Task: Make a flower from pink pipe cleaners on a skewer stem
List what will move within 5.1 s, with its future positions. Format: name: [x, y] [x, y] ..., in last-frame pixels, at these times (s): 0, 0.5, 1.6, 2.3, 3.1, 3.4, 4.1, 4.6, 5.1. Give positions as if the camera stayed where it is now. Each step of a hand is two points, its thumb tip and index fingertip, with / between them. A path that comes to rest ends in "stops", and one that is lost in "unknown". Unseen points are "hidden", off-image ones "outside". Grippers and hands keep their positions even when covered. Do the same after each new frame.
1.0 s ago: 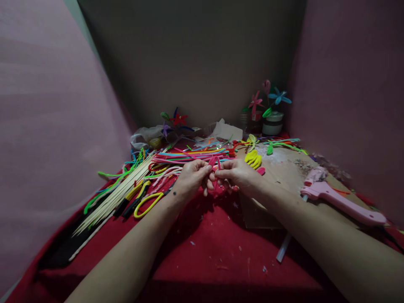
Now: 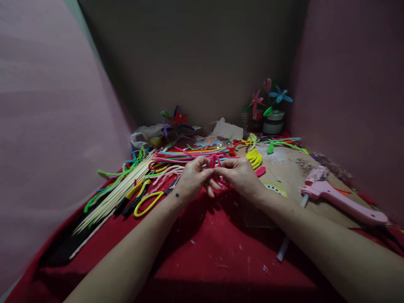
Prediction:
pink pipe cleaner: [215, 162] [218, 163] [223, 165] [220, 159] [213, 171] [215, 172] [214, 171] [212, 168] [219, 162]
left hand: [219, 171]/[213, 167] [222, 170]/[216, 167] [224, 170]/[219, 172] [221, 169]/[216, 171] [212, 167]/[211, 171] [215, 170]/[215, 171] [216, 171]/[212, 176] [214, 164]/[211, 170] [210, 171]/[210, 176]
right hand: [215, 168]/[218, 176] [214, 169]/[223, 173] [220, 158]/[224, 162] [216, 163]/[218, 168] [209, 178]/[213, 186] [210, 180]/[214, 186] [208, 183]/[211, 188] [210, 174]/[215, 180] [215, 167]/[223, 175]

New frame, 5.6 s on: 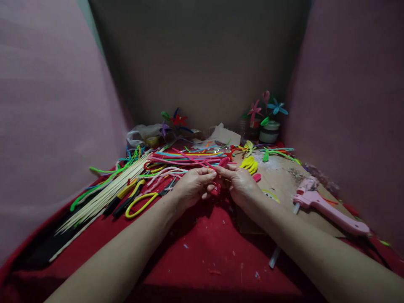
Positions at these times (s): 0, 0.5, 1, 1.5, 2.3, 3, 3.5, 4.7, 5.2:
pink pipe cleaner: [222, 165] [220, 167] [218, 170] [218, 170] [219, 169] [219, 168] [218, 173] [219, 168] [220, 168]
right hand: [215, 168]/[219, 170] [214, 170]/[215, 175] [218, 167]/[220, 170] [219, 176]/[216, 172] [216, 173]/[214, 162] [217, 173]/[215, 165] [218, 176]/[214, 164] [214, 170]/[215, 174] [216, 170]/[216, 173]

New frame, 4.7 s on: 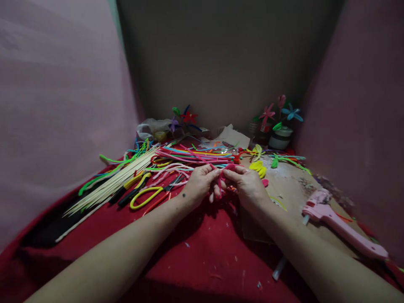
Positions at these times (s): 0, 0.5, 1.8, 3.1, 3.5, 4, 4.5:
left hand: [223, 171]/[221, 177] [224, 173]/[221, 177] [221, 172]/[221, 176] [219, 180]/[217, 185] [222, 178]/[220, 182] [223, 178]/[220, 187] [223, 179]/[218, 186]

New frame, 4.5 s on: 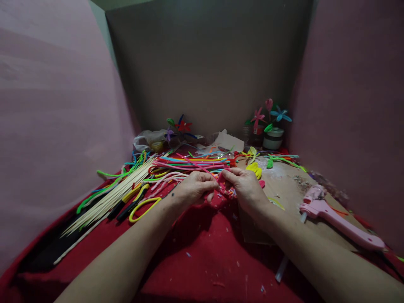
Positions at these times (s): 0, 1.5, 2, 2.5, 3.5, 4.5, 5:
pink pipe cleaner: [221, 177] hidden [219, 171] [218, 175] [219, 192] [225, 168] [216, 159]
left hand: [220, 185]/[216, 191] [225, 199]/[228, 200] [220, 172]/[217, 174] [221, 170]/[219, 175] [220, 176]/[219, 182] [226, 182]/[216, 186] [215, 172]/[211, 178]

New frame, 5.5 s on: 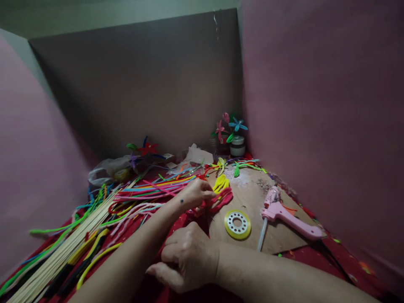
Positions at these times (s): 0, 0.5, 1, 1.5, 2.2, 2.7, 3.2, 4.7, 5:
pink pipe cleaner: hidden hidden hidden [191, 198] [180, 209] [173, 220] [183, 225] [174, 207] [173, 207]
left hand: [216, 194]/[213, 199] [157, 156]/[158, 150] [160, 184]/[163, 187] [184, 214]/[184, 218] [180, 207]/[181, 211] [178, 215]/[180, 204] [183, 217]/[190, 198] [176, 207]/[180, 220] [173, 205]/[177, 221]
right hand: [148, 279]/[172, 273] [152, 275]/[172, 278] [158, 246]/[170, 258] [187, 193]/[185, 201] [183, 206]/[181, 206] [185, 218]/[180, 207] [182, 208]/[186, 211] [180, 226]/[174, 238] [182, 233]/[177, 244]

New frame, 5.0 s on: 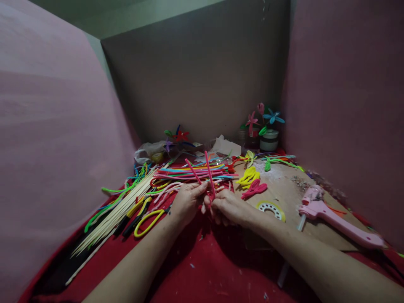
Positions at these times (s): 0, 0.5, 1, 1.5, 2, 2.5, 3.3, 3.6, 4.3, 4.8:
pink pipe cleaner: [208, 185] [206, 182] [199, 180] [199, 181] [198, 180] [197, 180] [197, 183] [197, 184] [201, 184] [201, 184]
left hand: [210, 183]/[212, 198] [212, 186]/[218, 186] [206, 182]/[211, 185] [204, 180]/[207, 183] [203, 179]/[207, 182] [205, 181]/[208, 185] [210, 186]/[204, 196] [209, 186]/[205, 196] [209, 185]/[203, 191] [212, 186]/[205, 191]
right hand: [215, 209]/[211, 216] [213, 213]/[212, 220] [209, 196]/[208, 205] [208, 199]/[212, 200] [209, 197]/[207, 195] [209, 197]/[213, 195] [213, 199]/[213, 204] [213, 201]/[212, 206] [207, 201]/[210, 205] [208, 199]/[209, 204]

